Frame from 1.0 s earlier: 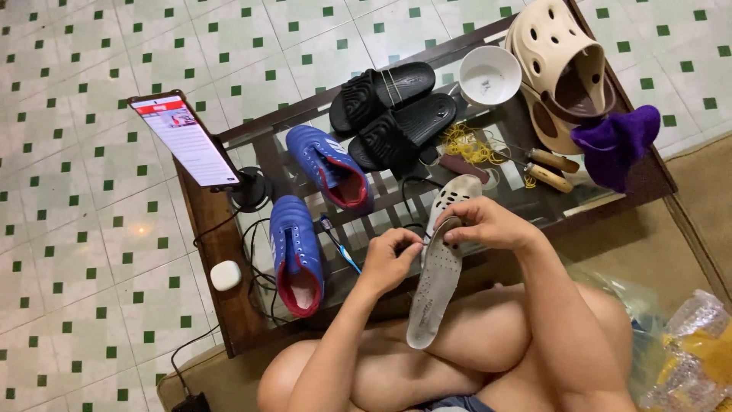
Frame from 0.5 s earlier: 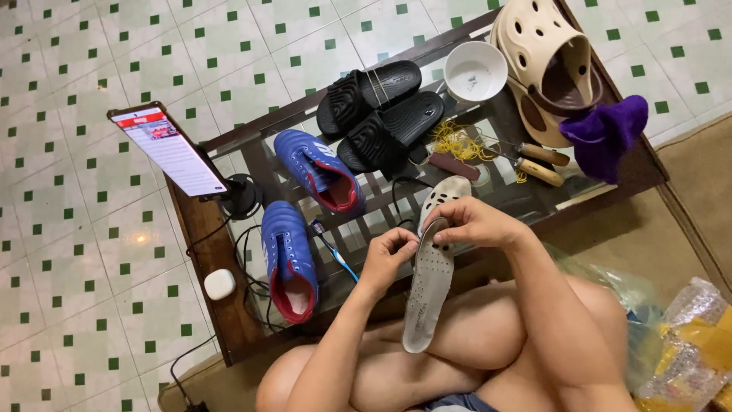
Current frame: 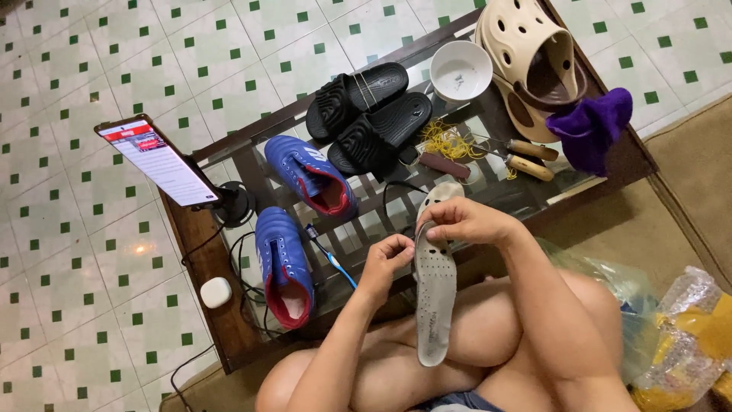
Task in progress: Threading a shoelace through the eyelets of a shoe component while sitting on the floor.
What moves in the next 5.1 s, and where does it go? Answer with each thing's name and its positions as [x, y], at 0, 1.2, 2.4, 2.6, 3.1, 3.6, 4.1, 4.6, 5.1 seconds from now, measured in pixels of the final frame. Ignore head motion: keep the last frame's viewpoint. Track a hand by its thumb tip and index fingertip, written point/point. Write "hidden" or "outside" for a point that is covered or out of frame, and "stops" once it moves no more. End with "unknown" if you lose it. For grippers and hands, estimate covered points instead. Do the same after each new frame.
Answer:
gray insole: [435, 293] [429, 299] [396, 271] [394, 265] [387, 260] [403, 264] [406, 270] [407, 273] [417, 291]
black shoelace: [387, 204] [378, 207] [396, 236] [410, 229] [481, 230] [460, 234] [394, 236] [388, 237] [387, 242]
left hand: [415, 249]/[414, 251] [408, 253]/[406, 260] [382, 237]/[384, 235] [375, 235]/[378, 233] [367, 232]/[368, 231] [377, 245]/[386, 235] [384, 253]/[384, 231] [384, 253]/[386, 232] [387, 250]/[389, 236]
right hand: [429, 238]/[416, 234] [421, 249]/[410, 240] [406, 234]/[408, 232] [438, 227]/[438, 226] [602, 231]/[606, 223] [584, 228]/[575, 216] [410, 241]/[400, 244] [396, 242]/[392, 238] [393, 244]/[387, 241]

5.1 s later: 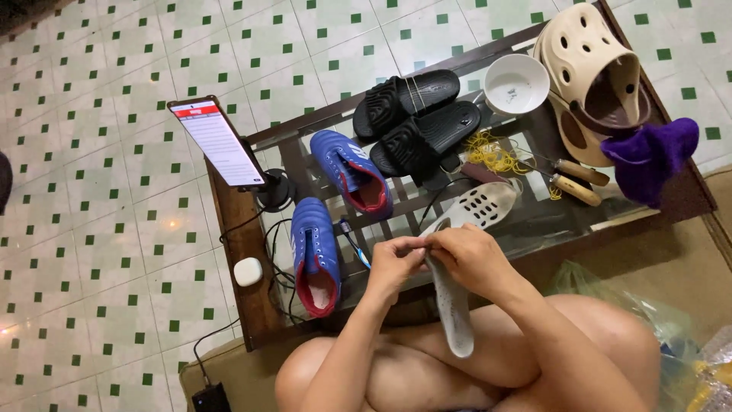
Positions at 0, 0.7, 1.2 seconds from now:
gray insole: [451, 298] [431, 294] [473, 297]
black shoelace: [426, 245] [425, 256] [405, 234]
left hand: [423, 253]/[426, 239] [414, 251]/[410, 246] [317, 231]/[316, 228]
right hand: [433, 247]/[428, 243] [441, 262]/[447, 268] [480, 242]/[480, 251]

